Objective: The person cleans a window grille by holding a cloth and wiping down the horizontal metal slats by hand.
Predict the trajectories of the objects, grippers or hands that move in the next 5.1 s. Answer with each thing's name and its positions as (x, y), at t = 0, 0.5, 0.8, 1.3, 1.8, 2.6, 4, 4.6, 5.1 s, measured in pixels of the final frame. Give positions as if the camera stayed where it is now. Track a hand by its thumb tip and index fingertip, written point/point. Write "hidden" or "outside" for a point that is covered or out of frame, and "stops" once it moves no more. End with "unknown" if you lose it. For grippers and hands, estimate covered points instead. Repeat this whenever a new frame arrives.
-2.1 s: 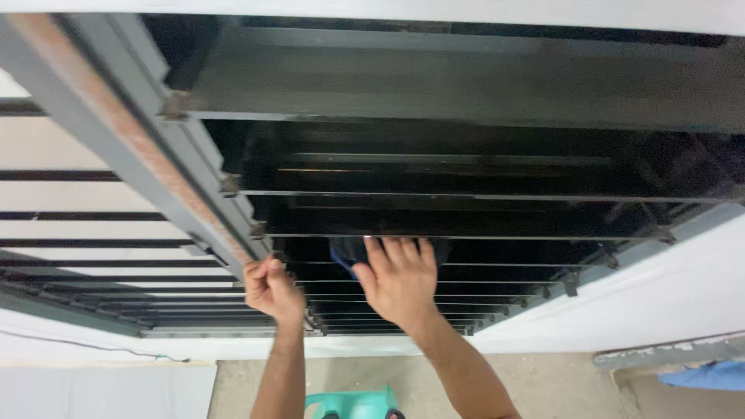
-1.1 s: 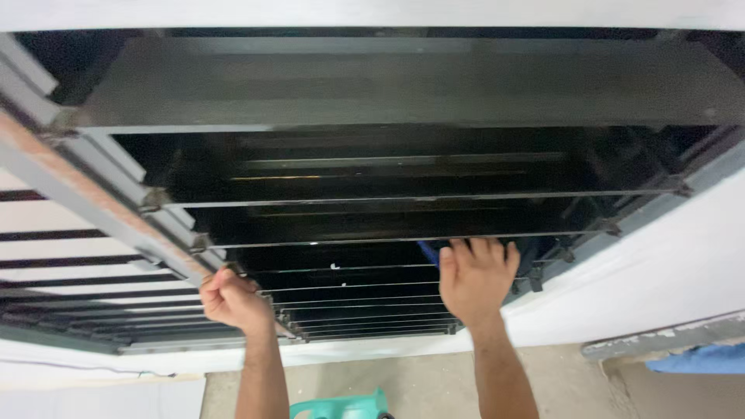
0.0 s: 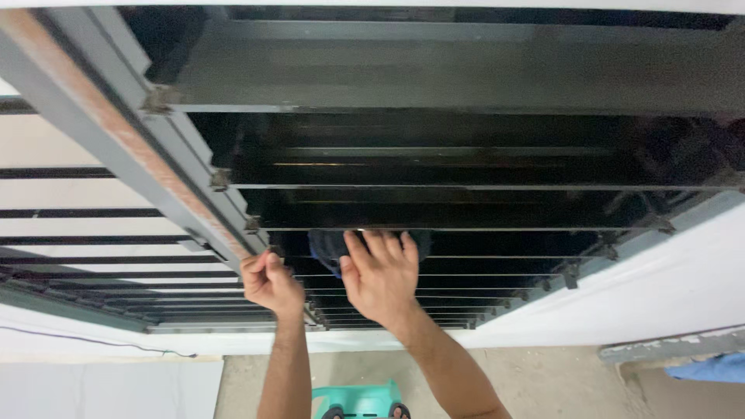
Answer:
dark navy cloth with blue edge: (368, 247) (511, 248) (554, 243) (424, 240) (326, 237) (491, 246) (325, 242) (472, 245) (555, 241)
right hand: (343, 260)/(349, 233) (489, 255)/(491, 232) (530, 247)/(531, 226) (394, 251)/(400, 226) (296, 253)/(303, 225) (469, 253)/(471, 232) (297, 259)/(298, 230) (449, 251)/(450, 228) (527, 243)/(538, 222)

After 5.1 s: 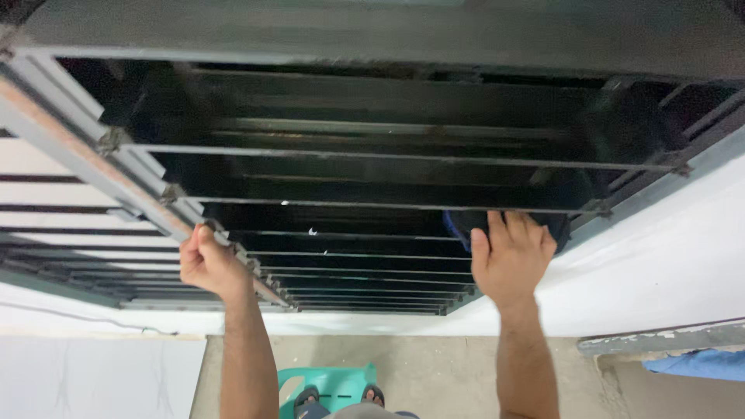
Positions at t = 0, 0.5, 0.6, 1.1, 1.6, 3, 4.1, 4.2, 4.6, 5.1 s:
dark navy cloth with blue edge: (506, 229) (417, 299) (387, 312) (326, 270) (301, 273) (438, 275) (355, 272) (376, 273) (458, 275) (431, 272)
left hand: (202, 231)/(211, 230) (346, 318)/(347, 310) (369, 347)/(370, 326) (292, 317)/(298, 309) (247, 284)/(256, 271) (253, 263)/(252, 255) (256, 266)/(257, 258) (255, 266)/(257, 259) (249, 265)/(250, 258) (249, 266)/(250, 258)
right hand: (477, 230)/(492, 209) (431, 320)/(425, 308) (414, 328)/(402, 320) (304, 285)/(309, 273) (260, 305)/(281, 267) (398, 268)/(426, 255) (314, 275)/(336, 253) (339, 270)/(361, 249) (421, 265)/(443, 250) (394, 266)/(421, 253)

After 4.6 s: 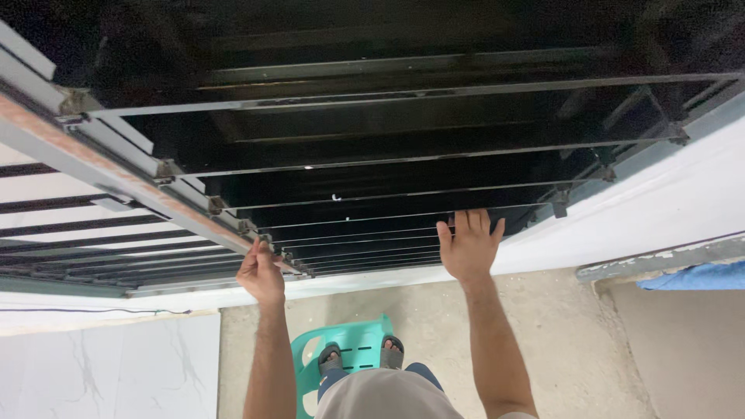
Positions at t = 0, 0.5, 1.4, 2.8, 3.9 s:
dark navy cloth with blue edge: (480, 228) (450, 229) (321, 242) (341, 242) (464, 224)
left hand: (265, 245)/(263, 237) (265, 245)/(264, 237) (276, 245)/(275, 237) (290, 266)/(281, 244) (442, 250)/(445, 220)
right hand: (441, 223)/(461, 206) (413, 228)/(437, 212) (303, 251)/(318, 218) (330, 257)/(340, 227) (450, 239)/(455, 213)

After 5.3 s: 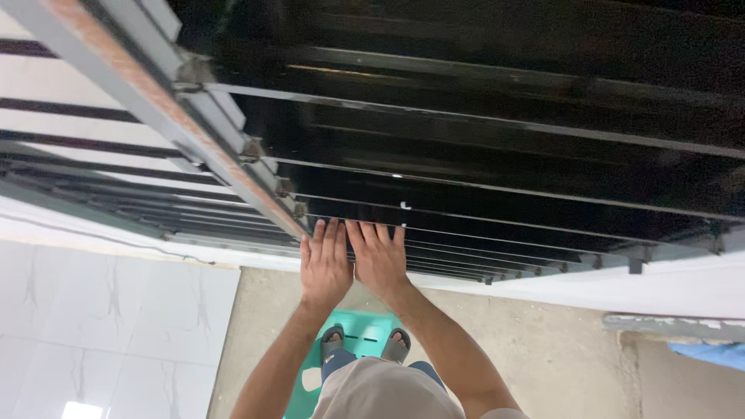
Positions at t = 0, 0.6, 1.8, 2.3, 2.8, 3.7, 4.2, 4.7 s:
dark navy cloth with blue edge: (353, 234) (476, 249) (392, 269) (363, 224) (353, 218) (472, 235) (370, 215) (414, 220)
left hand: (345, 255)/(340, 224) (453, 262)/(461, 236) (359, 273)/(362, 264) (331, 222)/(314, 216) (297, 233)/(288, 214) (287, 219)/(282, 212) (289, 218)/(285, 211) (290, 218)/(289, 211)
right hand: (356, 253)/(351, 218) (473, 265)/(475, 235) (438, 264)/(431, 259) (342, 263)/(361, 220) (311, 246)/(341, 201) (422, 242)/(455, 211) (331, 251)/(360, 199) (351, 238)/(378, 198)

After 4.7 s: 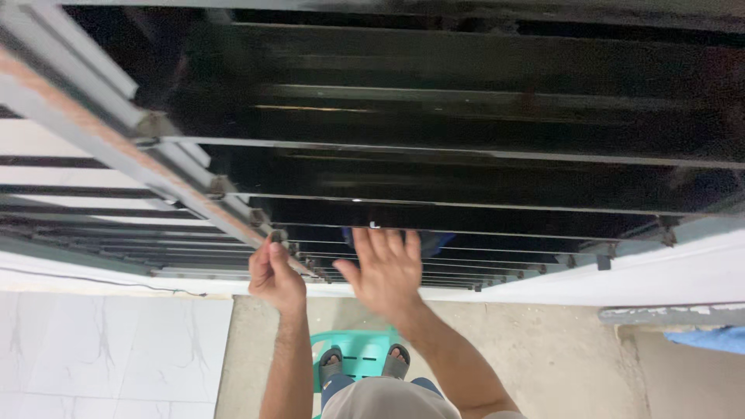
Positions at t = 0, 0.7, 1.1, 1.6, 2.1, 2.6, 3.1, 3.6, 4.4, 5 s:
dark navy cloth with blue edge: (396, 242) (549, 254) (459, 249) (328, 242) (346, 245) (500, 254) (538, 256) (392, 241) (325, 241) (368, 237)
left hand: (276, 246)/(274, 238) (268, 242)/(266, 241) (281, 242)/(277, 240) (285, 249)/(280, 240) (285, 246)/(282, 243) (283, 244)/(282, 241) (278, 247)/(281, 248) (293, 244)/(295, 245) (295, 246)/(292, 241) (300, 244)/(298, 241)
right hand: (335, 263)/(360, 222) (480, 239)/(506, 228) (386, 249)/(417, 223) (260, 263)/(289, 216) (287, 262)/(315, 225) (434, 249)/(458, 230) (473, 244)/(497, 229) (329, 266)/(354, 225) (268, 267)/(296, 227) (313, 258)/(344, 220)

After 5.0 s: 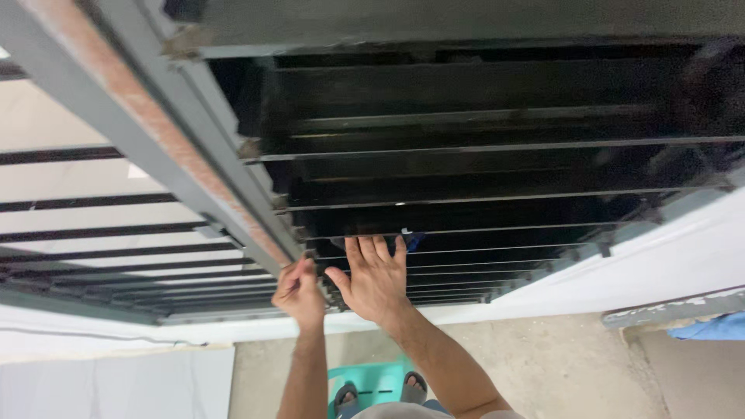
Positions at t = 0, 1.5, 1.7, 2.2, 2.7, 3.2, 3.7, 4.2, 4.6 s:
dark navy cloth with blue edge: (377, 246) (360, 247) (366, 249) (464, 246) (557, 244) (470, 243) (365, 248) (345, 249) (371, 246)
left hand: (310, 263)/(307, 260) (307, 260)/(306, 259) (302, 261)/(302, 259) (291, 267)/(293, 265) (286, 267)/(291, 270) (294, 265)/(298, 267) (313, 261)/(314, 263) (311, 263)/(311, 259) (310, 262)/(308, 258)
right hand: (328, 271)/(352, 233) (335, 268)/(357, 233) (352, 264)/(373, 224) (448, 253)/(469, 235) (544, 242)/(563, 229) (451, 248)/(473, 225) (340, 265)/(364, 228) (294, 272)/(318, 231) (332, 275)/(352, 234)

